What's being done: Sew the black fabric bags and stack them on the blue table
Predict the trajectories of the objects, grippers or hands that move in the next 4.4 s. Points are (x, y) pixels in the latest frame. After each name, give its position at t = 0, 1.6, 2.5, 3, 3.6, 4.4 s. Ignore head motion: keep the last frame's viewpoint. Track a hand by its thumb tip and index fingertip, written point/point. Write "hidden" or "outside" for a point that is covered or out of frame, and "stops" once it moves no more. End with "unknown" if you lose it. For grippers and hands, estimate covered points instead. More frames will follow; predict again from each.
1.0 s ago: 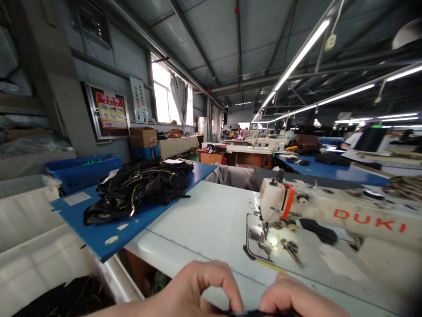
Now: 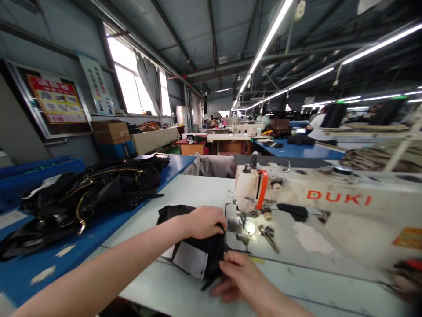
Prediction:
black fabric bag with white label: (191, 242) (217, 226) (216, 229) (213, 220) (209, 221) (214, 221)

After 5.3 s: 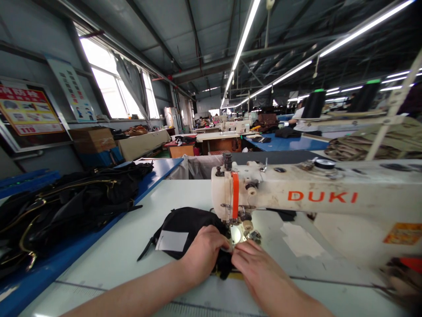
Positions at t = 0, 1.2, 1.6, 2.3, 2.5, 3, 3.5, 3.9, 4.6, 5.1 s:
small white tab: (227, 247) (228, 243) (228, 243) (227, 242) stops
left hand: (222, 242)/(231, 251) (223, 261)/(232, 251) (222, 261)/(233, 250) (220, 257)/(232, 253) (220, 257)/(231, 254) (219, 252)/(231, 247) (220, 253)/(233, 245) (217, 251)/(231, 242) (219, 250)/(230, 242) (222, 240)/(226, 245)
right hand: (243, 269)/(232, 272) (244, 271)/(237, 273) (243, 254)/(232, 254) (239, 253)/(230, 251) (238, 252)/(230, 250) (240, 252)/(231, 250) (240, 251)/(229, 244) (237, 249)/(228, 241) (239, 252)/(229, 247) (241, 261)/(230, 263)

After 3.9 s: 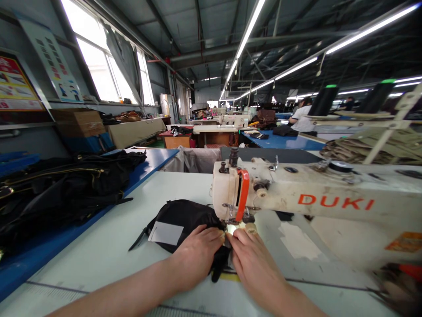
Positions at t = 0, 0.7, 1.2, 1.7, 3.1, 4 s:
left hand: (213, 251)/(228, 242) (215, 250)/(227, 241) (219, 239)/(222, 244) (218, 248)/(226, 249) (215, 249)/(227, 250) (215, 234)/(227, 234)
right hand: (234, 250)/(225, 240) (236, 252)/(225, 247) (238, 262)/(226, 263) (242, 262)/(229, 262) (238, 255)/(226, 254) (246, 252)/(229, 246)

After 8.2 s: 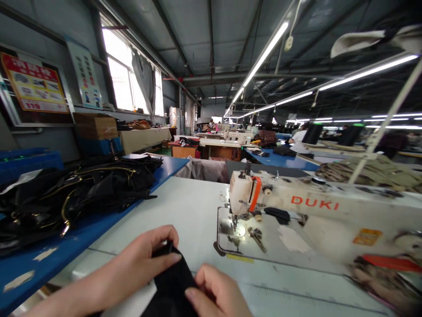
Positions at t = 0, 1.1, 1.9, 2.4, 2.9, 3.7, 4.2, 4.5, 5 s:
black fabric bag with white label: (168, 286) (197, 252) (203, 245) (207, 239) (207, 237) (208, 239) (202, 234) stops
small white tab: hidden hidden hidden hidden (221, 209) (224, 209) (227, 218) (228, 220) (235, 234)
left hand: (181, 252)/(174, 251) (231, 236)/(235, 231) (229, 224)/(231, 219) (235, 223)/(235, 215) (225, 217)/(225, 207) (221, 209)/(223, 209) (225, 221)/(228, 216) (224, 222)/(229, 228) (232, 233)/(236, 234)

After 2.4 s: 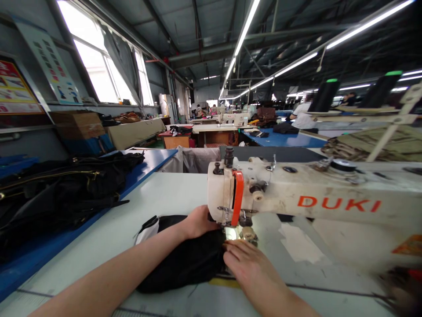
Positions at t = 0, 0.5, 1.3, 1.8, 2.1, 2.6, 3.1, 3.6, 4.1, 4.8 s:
black fabric bag with white label: (185, 255) (181, 256) (183, 259) (176, 252) (176, 251) (175, 251) (175, 249) stops
small white tab: hidden (202, 213) (206, 213) (211, 223) (212, 227) (220, 248) (221, 246) stops
left hand: (222, 229)/(223, 216) (208, 224)/(208, 210) (202, 214)/(205, 213) (208, 228)/(212, 220) (206, 231)/(212, 239) (215, 249)/(221, 247) (220, 252)/(214, 253) (223, 251)/(213, 252) (220, 243)/(215, 249) (220, 257)/(224, 251)
right hand: (231, 262)/(222, 262) (235, 264)/(222, 267) (233, 263)/(221, 266) (235, 264)/(221, 266) (240, 264)/(220, 263) (229, 278)/(218, 272) (229, 278)/(217, 271) (227, 281)/(217, 271) (227, 283)/(216, 272) (220, 280)/(217, 284)

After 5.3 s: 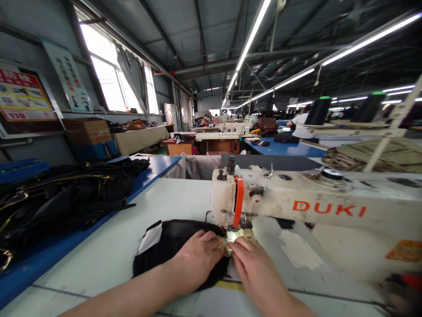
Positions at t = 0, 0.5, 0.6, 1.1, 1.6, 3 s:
black fabric bag with white label: (179, 249) (179, 250) (180, 251) (180, 249) (180, 249) (183, 238)
small white tab: (226, 247) (222, 244) (222, 244) (223, 243) (224, 246) (212, 222)
left hand: (221, 260)/(225, 255) (219, 258)/(226, 254) (219, 259)/(226, 254) (219, 257)/(226, 251) (220, 266)/(229, 262) (220, 251)/(227, 242)
right hand: (239, 255)/(226, 252) (235, 254)/(225, 249) (236, 255)/(225, 249) (237, 258)/(226, 258) (236, 276)/(228, 281) (240, 261)/(226, 257)

